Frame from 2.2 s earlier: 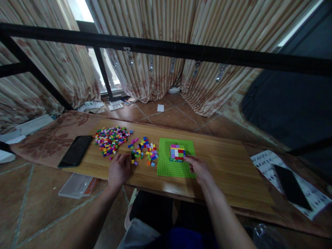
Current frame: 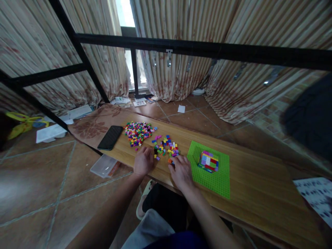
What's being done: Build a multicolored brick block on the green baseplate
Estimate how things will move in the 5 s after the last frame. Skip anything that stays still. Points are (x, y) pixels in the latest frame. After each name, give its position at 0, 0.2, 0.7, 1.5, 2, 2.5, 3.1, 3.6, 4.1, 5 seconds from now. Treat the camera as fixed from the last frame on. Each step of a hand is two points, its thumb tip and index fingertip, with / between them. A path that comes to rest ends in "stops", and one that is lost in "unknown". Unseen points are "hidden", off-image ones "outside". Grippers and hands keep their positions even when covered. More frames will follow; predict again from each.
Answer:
dark blue brick: hidden hidden hidden hidden hidden hidden (177, 157) (191, 174) (214, 169) (208, 164)
right hand: (170, 165)/(168, 161) (170, 163)/(167, 161) (172, 165)/(168, 162) (176, 166)/(173, 161) (179, 158)/(174, 156) (179, 159)/(173, 157) (177, 158)/(174, 156) (194, 177)/(190, 173) (217, 172)/(212, 166) (210, 167)/(208, 165)

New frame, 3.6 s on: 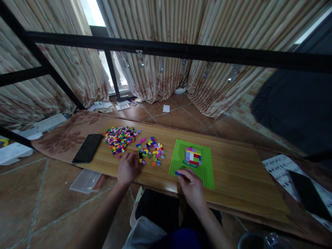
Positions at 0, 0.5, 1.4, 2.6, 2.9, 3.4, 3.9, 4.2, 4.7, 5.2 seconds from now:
dark blue brick: (177, 174) (197, 164) (192, 160) stops
light gray brick: (162, 157) (162, 157) (162, 157) (162, 157) (162, 157) (162, 157) (163, 157) (167, 162) (197, 162) (197, 161)
right hand: (180, 176)/(176, 173) (200, 167)/(195, 162) (194, 163)/(192, 162) (211, 176)/(209, 170) (191, 181)/(188, 176) (169, 169)/(166, 166) (163, 158)/(161, 157) (168, 164)/(165, 163) (199, 165)/(196, 163) (198, 163)/(195, 162)

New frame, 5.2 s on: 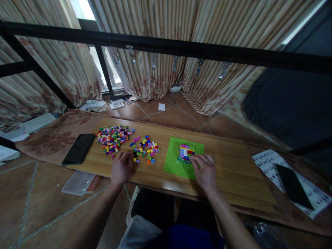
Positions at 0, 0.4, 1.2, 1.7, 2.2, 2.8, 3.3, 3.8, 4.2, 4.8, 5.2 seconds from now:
right hand: (192, 160)/(189, 159) (192, 161)/(189, 159) (192, 161)/(188, 157) (193, 160)/(190, 158) (191, 159)/(189, 158) (191, 160)/(187, 157) (199, 157)/(202, 150) (191, 155)/(193, 148) (204, 145)/(203, 139) (174, 153)/(174, 153) (176, 134)/(175, 138)

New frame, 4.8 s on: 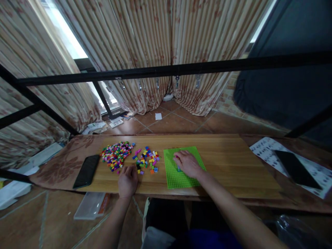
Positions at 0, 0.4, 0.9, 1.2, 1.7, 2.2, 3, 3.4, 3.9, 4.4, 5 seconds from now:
orange square brick: (152, 172) (152, 172) (152, 172) (152, 172) (152, 172) (152, 172) (151, 173) (160, 173) (176, 191) (191, 191) (191, 162)
left hand: (134, 170)/(137, 168) (134, 170)/(137, 168) (134, 170)/(136, 168) (135, 169)/(136, 168) (137, 172)/(138, 167) (139, 174)/(141, 170) (148, 164)/(149, 166) (159, 172)/(158, 171) (175, 191)/(176, 191) (160, 180)/(159, 180) (151, 168)/(152, 167)
right hand: (174, 158)/(174, 159) (172, 141)/(173, 145) (180, 139)/(177, 142) (208, 150)/(206, 150) (209, 156)/(209, 152) (209, 157)/(210, 152) (209, 157)/(210, 153) (196, 172)/(193, 164) (175, 195)/(172, 189) (192, 194)/(189, 187) (193, 163)/(190, 160)

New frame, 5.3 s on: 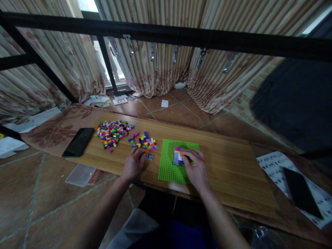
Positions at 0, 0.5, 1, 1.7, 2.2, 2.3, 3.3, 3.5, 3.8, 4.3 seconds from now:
green square brick: hidden hidden hidden hidden hidden hidden (175, 176) (175, 179) (176, 179) (191, 157)
left hand: (145, 154)/(147, 154) (146, 154)/(147, 153) (145, 154)/(147, 153) (146, 154)/(148, 153) (145, 154)/(147, 153) (145, 154)/(148, 153) (176, 178)/(174, 172) (175, 178)/(172, 173) (176, 180)/(172, 173) (170, 172)/(169, 168)
right hand: (183, 156)/(180, 154) (184, 155)/(180, 156) (184, 156)/(178, 156) (185, 157)/(178, 157) (184, 158)/(177, 158) (185, 158)/(177, 157) (175, 182)/(174, 174) (176, 184)/(174, 175) (178, 184)/(173, 177) (192, 159)/(190, 156)

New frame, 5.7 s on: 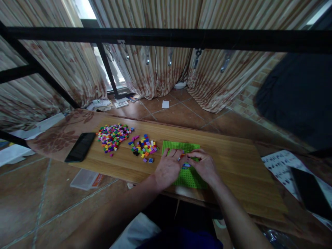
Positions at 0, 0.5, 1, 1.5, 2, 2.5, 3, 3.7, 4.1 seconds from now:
light purple brick: (156, 149) (156, 149) (156, 149) (156, 149) (159, 152) (159, 153) (167, 154) (170, 157) (179, 167)
lime green brick: (187, 153) (187, 153) (187, 153) (187, 153) (187, 153) (187, 153) (186, 153) (190, 152) (182, 166)
left hand: (180, 164)/(187, 158) (153, 159)/(157, 149) (153, 150)/(155, 150) (155, 152)/(158, 150) (158, 154)/(161, 151) (158, 155)/(160, 152) (169, 157)/(169, 155) (171, 159)/(171, 157) (182, 171)/(183, 168)
right hand: (186, 158)/(185, 156) (202, 162)/(201, 158) (209, 172)/(206, 170) (206, 173)/(203, 170) (194, 155)/(191, 153) (187, 154)/(185, 155) (185, 154)/(185, 155) (190, 151)/(191, 153) (182, 171)/(180, 164)

